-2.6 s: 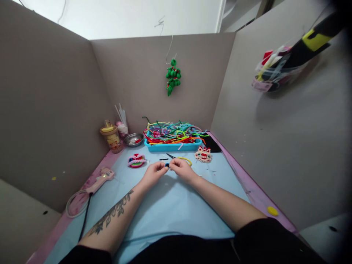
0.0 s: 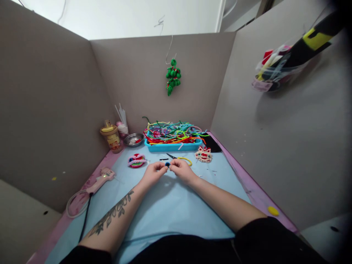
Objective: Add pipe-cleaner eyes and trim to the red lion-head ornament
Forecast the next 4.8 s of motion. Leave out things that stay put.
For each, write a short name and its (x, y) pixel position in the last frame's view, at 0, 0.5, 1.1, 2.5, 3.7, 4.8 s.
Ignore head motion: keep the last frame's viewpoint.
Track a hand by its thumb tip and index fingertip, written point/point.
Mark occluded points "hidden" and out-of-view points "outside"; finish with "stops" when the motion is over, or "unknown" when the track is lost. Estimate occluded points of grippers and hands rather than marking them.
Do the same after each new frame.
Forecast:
left hand: (169, 167)/(167, 172) (167, 166)/(164, 171) (168, 167)/(165, 173) (168, 167)/(167, 163) (166, 168)/(166, 162) (165, 167)/(164, 170)

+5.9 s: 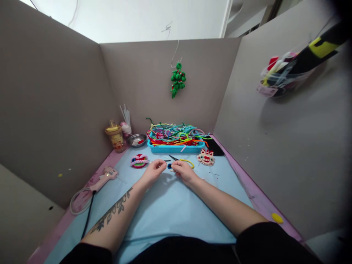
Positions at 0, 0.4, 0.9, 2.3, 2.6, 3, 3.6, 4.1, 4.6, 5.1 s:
red and pink lion-head ornament: (140, 161) (140, 161) (141, 159) (149, 151) (147, 150) (146, 150) (149, 150) stops
blue and black pipe-cleaner eye: (169, 166) (162, 168) (146, 166) (156, 152) (154, 151) (153, 151) hidden hidden (156, 152) (155, 152)
left hand: (165, 163)/(164, 164) (126, 163)/(124, 158) (136, 156)/(133, 154) (149, 156)/(149, 151) (146, 155)/(145, 150) (147, 155)/(145, 149) (151, 158)/(148, 151) (153, 160)/(150, 151) (150, 157)/(148, 152) (147, 155)/(146, 152)
right hand: (171, 166)/(173, 168) (162, 167)/(163, 169) (146, 166)/(149, 168) (157, 153)/(160, 154) (161, 153)/(157, 152) (158, 157)/(152, 153) (158, 152)/(159, 152) stops

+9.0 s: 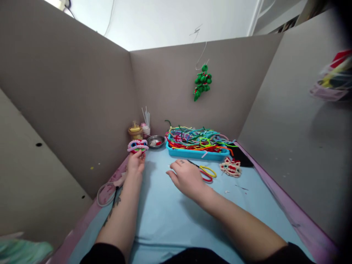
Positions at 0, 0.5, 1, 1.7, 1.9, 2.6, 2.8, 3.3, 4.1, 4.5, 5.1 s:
red and pink lion-head ornament: (137, 147) (144, 150) (150, 151) (145, 151) (146, 154) (149, 154) (150, 154) (160, 160) (162, 163) stops
blue and black pipe-cleaner eye: (142, 143) (150, 148) (150, 148) (150, 149) (151, 151) (155, 152) (155, 152) (165, 159) (167, 161) stops
small silvery trim piece: hidden hidden hidden hidden hidden hidden hidden (148, 135) (177, 170) (180, 172) (183, 172)
left hand: (142, 150)/(137, 146) (147, 153)/(143, 151) (155, 157)/(151, 150) (148, 154)/(146, 153) (148, 156)/(146, 155) (150, 159)/(148, 157) (151, 159)/(149, 157) (163, 165)/(159, 160) (175, 167)/(180, 169) (180, 170)/(182, 171) (185, 172)/(185, 175)

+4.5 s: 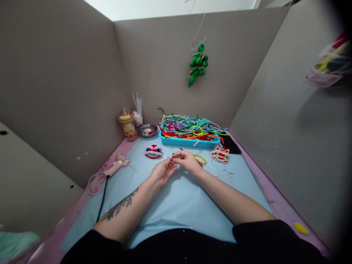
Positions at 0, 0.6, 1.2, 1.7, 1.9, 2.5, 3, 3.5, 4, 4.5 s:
right hand: (173, 160)/(173, 157) (174, 160)/(173, 156) (175, 158)/(174, 160) (175, 158)/(174, 161) (175, 159)/(174, 161) (176, 159)/(173, 160) (176, 160)/(172, 161) (170, 159)/(174, 163) stops

